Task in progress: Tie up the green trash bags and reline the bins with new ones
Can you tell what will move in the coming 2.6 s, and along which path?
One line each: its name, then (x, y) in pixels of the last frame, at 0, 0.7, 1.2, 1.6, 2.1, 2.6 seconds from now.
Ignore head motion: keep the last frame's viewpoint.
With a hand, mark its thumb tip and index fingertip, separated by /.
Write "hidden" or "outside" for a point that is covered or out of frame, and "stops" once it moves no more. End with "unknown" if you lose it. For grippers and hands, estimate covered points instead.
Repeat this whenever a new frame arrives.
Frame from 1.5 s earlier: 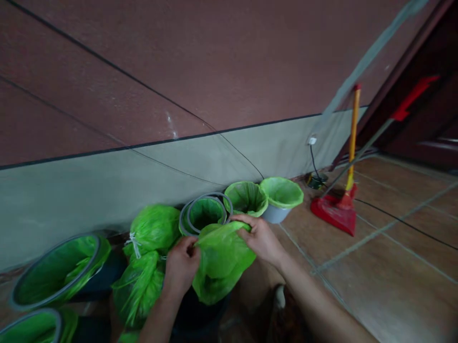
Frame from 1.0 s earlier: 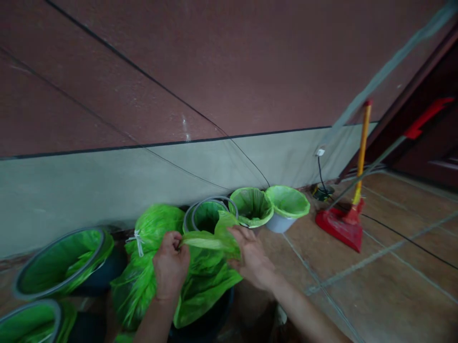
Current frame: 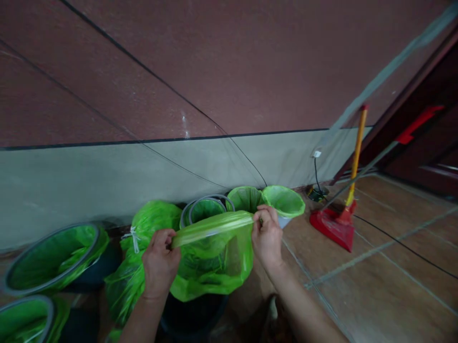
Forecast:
green plastic bin liner: (213, 255) (209, 253) (213, 240) (203, 234) (204, 237) (206, 247)
left hand: (172, 245)/(176, 237) (193, 246)/(197, 236) (162, 243)/(163, 230) (182, 244)/(183, 231) (185, 246)/(185, 227) (156, 241)/(154, 227)
right hand: (259, 222)/(252, 222) (217, 238)/(209, 227) (254, 215)/(248, 207) (224, 237)/(224, 212) (225, 226)/(221, 224) (257, 211)/(252, 209)

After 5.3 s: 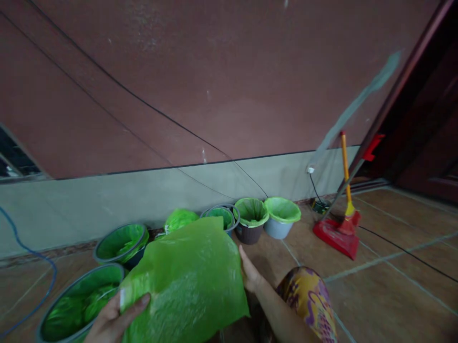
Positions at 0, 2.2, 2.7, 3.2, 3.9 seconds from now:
green plastic bin liner: (190, 283) (183, 280) (187, 266) (213, 266) (208, 263)
right hand: (239, 246)/(221, 260) (247, 269)/(241, 265) (228, 274)/(226, 262) (222, 268)/(225, 265) (231, 288)/(226, 285)

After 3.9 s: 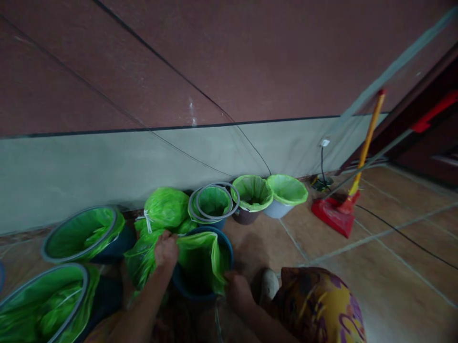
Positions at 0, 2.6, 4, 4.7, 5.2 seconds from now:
left hand: (172, 244)/(176, 241) (180, 236)/(183, 240) (182, 253)/(184, 254) (192, 236)/(195, 231) (177, 248)/(174, 242)
right hand: (229, 289)/(223, 285) (221, 236)/(220, 234) (217, 239)/(217, 237) unknown

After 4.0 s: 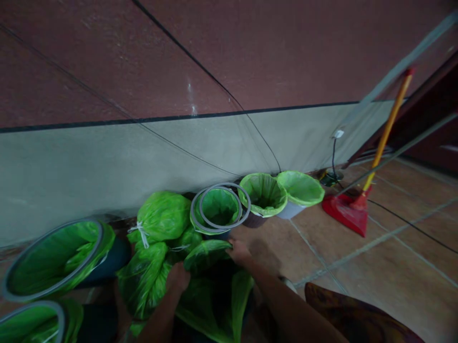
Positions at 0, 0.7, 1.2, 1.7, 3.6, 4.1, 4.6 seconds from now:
green plastic bin liner: (213, 291) (217, 287) (210, 285) (213, 289) (226, 285) stops
left hand: (187, 272)/(190, 272) (197, 251)/(201, 243) (180, 268)/(176, 260) (236, 329)/(238, 320) (232, 338)/(228, 305) (239, 314)/(238, 317) (231, 318)/(231, 309)

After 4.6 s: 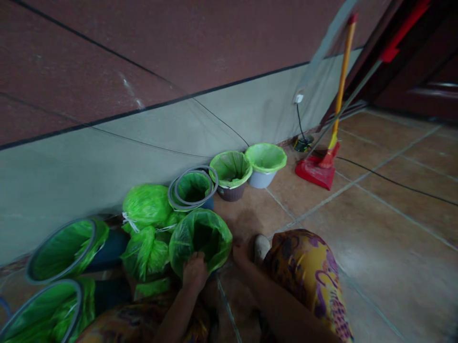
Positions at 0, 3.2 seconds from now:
left hand: (203, 265)/(205, 260) (200, 265)/(200, 250)
right hand: (233, 245)/(229, 248) (215, 238)/(209, 231)

